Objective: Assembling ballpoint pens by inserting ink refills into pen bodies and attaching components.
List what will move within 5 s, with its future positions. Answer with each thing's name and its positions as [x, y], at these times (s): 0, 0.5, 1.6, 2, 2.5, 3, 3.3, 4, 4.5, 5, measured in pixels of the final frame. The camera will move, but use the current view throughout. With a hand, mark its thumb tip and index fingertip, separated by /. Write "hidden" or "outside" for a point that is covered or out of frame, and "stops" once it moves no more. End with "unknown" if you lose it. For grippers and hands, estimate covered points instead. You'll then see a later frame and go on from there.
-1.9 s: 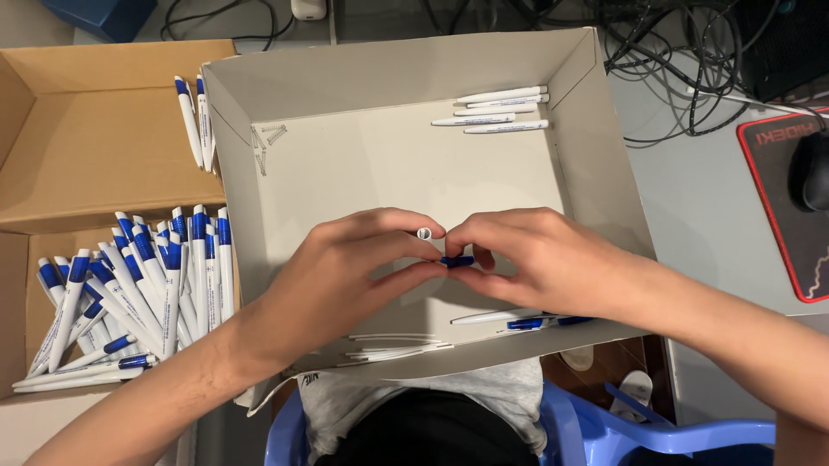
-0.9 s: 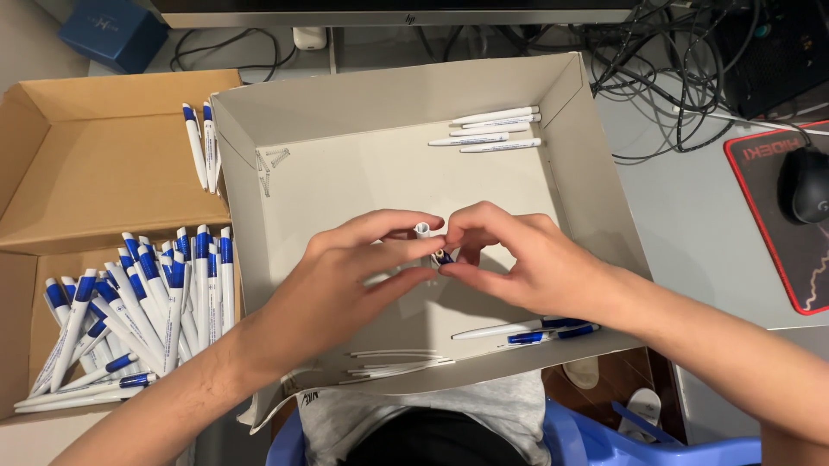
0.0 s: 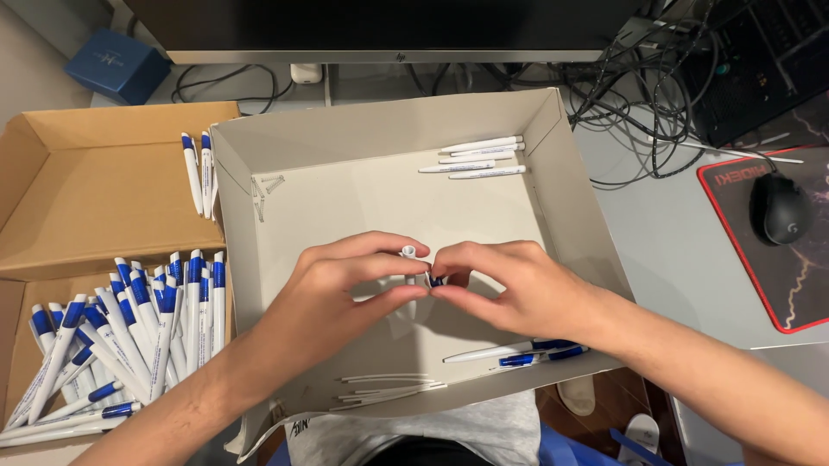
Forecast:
white pen barrel: [408, 259] [393, 276] [371, 280] [377, 264] [386, 274] [391, 279] [398, 279] [397, 277] [389, 277] [400, 280]
blue pen top with white clip: [437, 280] [442, 266] [456, 257] [454, 262] [450, 267] [451, 270] [450, 272] [438, 270] [446, 269] [442, 275]
left hand: [418, 293]/[431, 269] [399, 281]/[417, 277] [404, 281]/[417, 254] [402, 275]/[411, 238] [410, 284]/[411, 268] [411, 292]/[418, 275] [414, 286]/[418, 283] [412, 297]/[426, 268] [409, 288]/[416, 277] [414, 288]/[432, 270]
right hand: [440, 296]/[435, 277] [443, 281]/[449, 259] [458, 266]/[448, 247] [448, 271]/[434, 261] [445, 280]/[429, 266] [444, 277]/[424, 259] [445, 277]/[437, 265] [452, 265]/[446, 280] [451, 276]/[442, 272] [446, 276]/[443, 272]

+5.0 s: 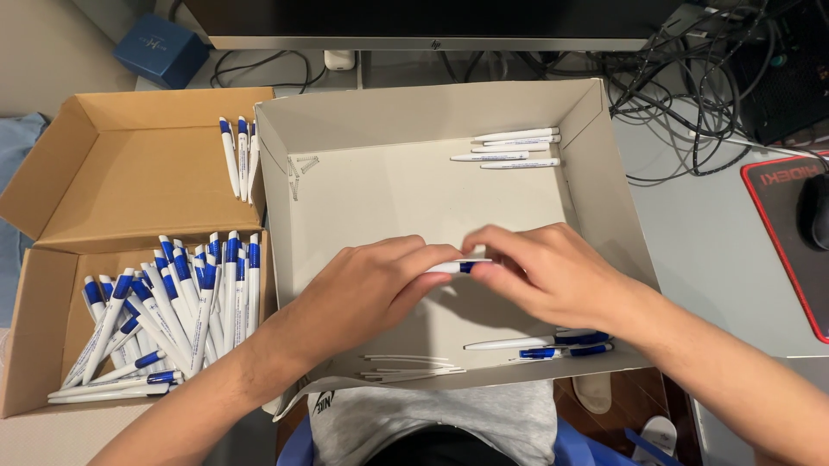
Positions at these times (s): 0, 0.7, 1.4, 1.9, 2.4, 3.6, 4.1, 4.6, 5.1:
white pen barrel: [430, 268] [432, 269] [436, 271] [427, 273] [425, 270] [433, 268] [430, 267] [218, 128] [229, 166]
blue pen top with white clip: [471, 265] [480, 266] [482, 266] [472, 269] [481, 268] [480, 261] [480, 262] [220, 89] [232, 148]
left hand: [444, 276]/[462, 259] [447, 278]/[461, 262] [447, 277]/[458, 268] [441, 285]/[450, 269] [446, 281]/[455, 262] [441, 272]/[443, 271] [439, 273]/[446, 265] [219, 131]/[211, 112] [230, 167]/[223, 171]
right hand: [476, 266]/[472, 262] [474, 276]/[470, 261] [474, 279]/[472, 267] [481, 261]/[492, 284] [477, 276]/[475, 268] [476, 268]/[472, 264] [476, 270]/[470, 264] [485, 252]/[491, 265] [484, 258]/[502, 279]

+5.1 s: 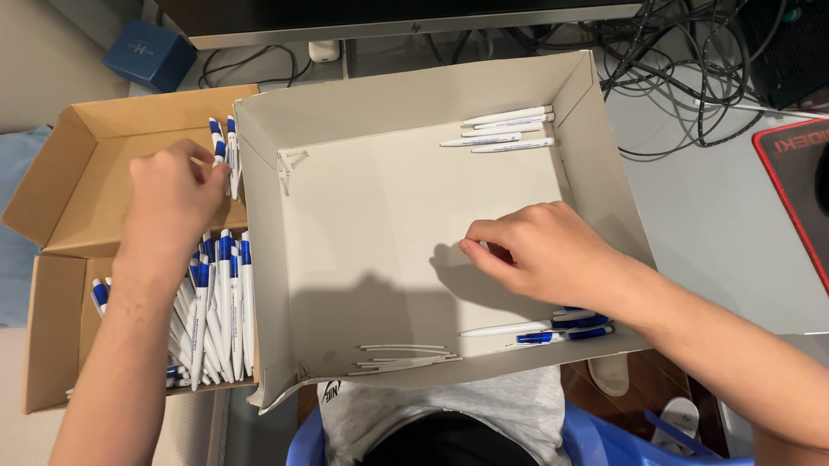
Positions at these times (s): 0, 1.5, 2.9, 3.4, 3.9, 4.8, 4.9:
white pen barrel: [218, 166] [197, 160] stops
blue pen top with white clip: [219, 148] [172, 134] stops
white pen barrel: [505, 329] [493, 333] [480, 312] [477, 312] [477, 317] [491, 322] [491, 322]
left hand: [218, 167]/[213, 171] [328, 363]/[323, 343] [343, 310]/[334, 317] [361, 341]/[366, 315] [369, 353]/[358, 352] [355, 311]/[346, 288] [348, 309]/[340, 287]
right hand: [471, 245]/[491, 266] [499, 342]/[506, 324] [495, 316]/[500, 306] [495, 319]/[502, 304] [491, 319]/[502, 309] [472, 258]/[461, 256] [475, 258]/[464, 256]

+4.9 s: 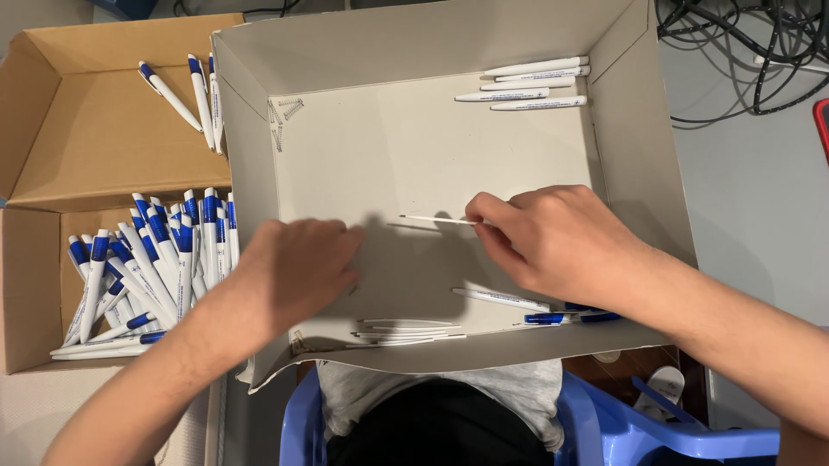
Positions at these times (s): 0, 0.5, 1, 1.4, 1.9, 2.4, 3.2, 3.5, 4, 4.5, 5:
white pen barrel: [501, 298] [501, 298] [501, 298] [501, 298] [501, 298] [501, 298] [501, 298] [501, 298] [501, 298] [501, 298] [481, 294]
thin white ink refill: [456, 221] [460, 230] [465, 232] [463, 231] [459, 178] [457, 179] [457, 179] [458, 178] [454, 193] [442, 206] [382, 179]
small metal spring: hidden hidden hidden hidden [342, 103] [386, 148] [387, 152] [383, 151] [421, 186] [373, 185] [328, 184]
left hand: [348, 277]/[340, 254] [274, 123]/[283, 128] [266, 127]/[279, 141] [260, 120]/[276, 129] [335, 84]/[341, 73] [364, 139]/[361, 128] [365, 146]/[363, 136] [361, 144]/[358, 132] [408, 188]/[411, 167] [411, 215]/[433, 204] [344, 189]/[345, 185]
right hand: [491, 232]/[479, 229] [495, 231]/[495, 231] [490, 232]/[492, 232] [491, 231]/[492, 231] [498, 200]/[492, 195] [497, 200]/[491, 195] [498, 200]/[491, 197] [498, 198]/[490, 198] [491, 207]/[486, 198] [481, 216]/[475, 211] [485, 314]/[497, 283]

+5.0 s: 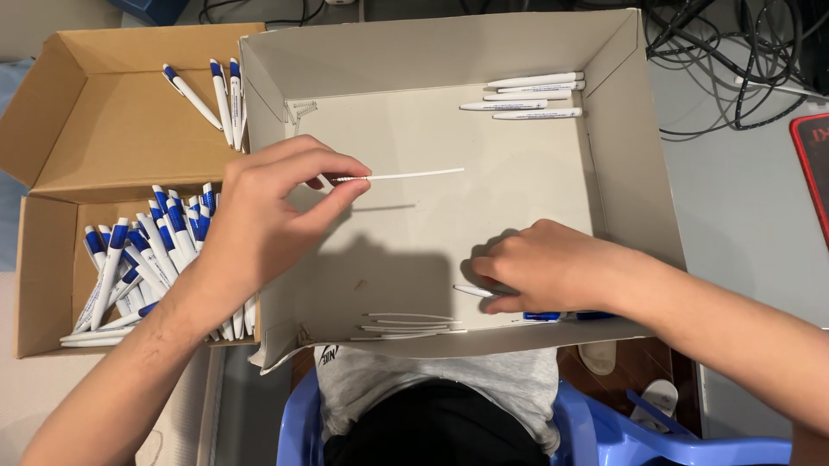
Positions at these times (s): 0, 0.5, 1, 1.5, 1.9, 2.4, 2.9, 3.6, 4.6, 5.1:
white pen barrel: [484, 293] [492, 215] [486, 240] [477, 238] [494, 255] [383, 180] [391, 190] [431, 226] [389, 244] [383, 212]
thin white ink refill: [399, 175] [415, 184] [452, 229] [453, 222] [494, 219] [552, 214] [537, 214] hidden hidden hidden
small metal spring: [350, 179] [367, 185] [416, 224] [441, 219] [476, 213] [524, 205] [504, 207] hidden hidden hidden
left hand: [364, 183]/[365, 179] [379, 196]/[375, 189] [430, 235]/[430, 229] [437, 230]/[472, 149] [476, 225]/[468, 194] [350, 178]/[346, 163] [362, 185]/[357, 177] [416, 238]/[429, 216] [365, 295]/[357, 257] [370, 243]/[366, 236]
right hand: [487, 312]/[499, 283] [484, 226]/[491, 222] [486, 244]/[454, 239] [479, 231]/[464, 246] [489, 250]/[468, 253] [569, 236]/[549, 241] [551, 231]/[534, 242] [487, 192]/[495, 149] [579, 289]/[583, 280] [574, 287]/[586, 278]

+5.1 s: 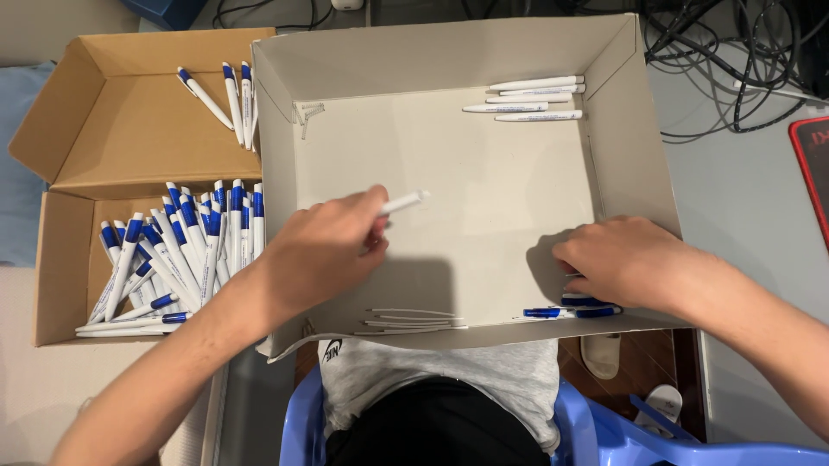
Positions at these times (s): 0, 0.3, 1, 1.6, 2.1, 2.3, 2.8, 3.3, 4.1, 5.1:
white pen barrel: [386, 208] [348, 222] [358, 253] [340, 191] [366, 188] [381, 189] [384, 191] [378, 200] [366, 188] [418, 191]
blue pen top with white clip: hidden hidden hidden [505, 180] [463, 215] [461, 217] [463, 219] [465, 224] [473, 207] [499, 187]
left hand: [373, 239]/[369, 232] [378, 260]/[350, 255] [396, 269]/[387, 264] [424, 207]/[363, 221] [429, 205]/[381, 222] [443, 209]/[398, 226] [445, 226]/[398, 232] [444, 223]/[393, 242] [444, 229]/[381, 229] [422, 194]/[433, 183]
right hand: [573, 285]/[585, 277] [577, 276]/[576, 267] [553, 244]/[567, 239] [508, 185]/[471, 206] [459, 235]/[446, 229] [459, 237]/[452, 232] [468, 236]/[454, 226] [463, 240]/[452, 232] [463, 227]/[453, 194] [483, 199]/[485, 185]

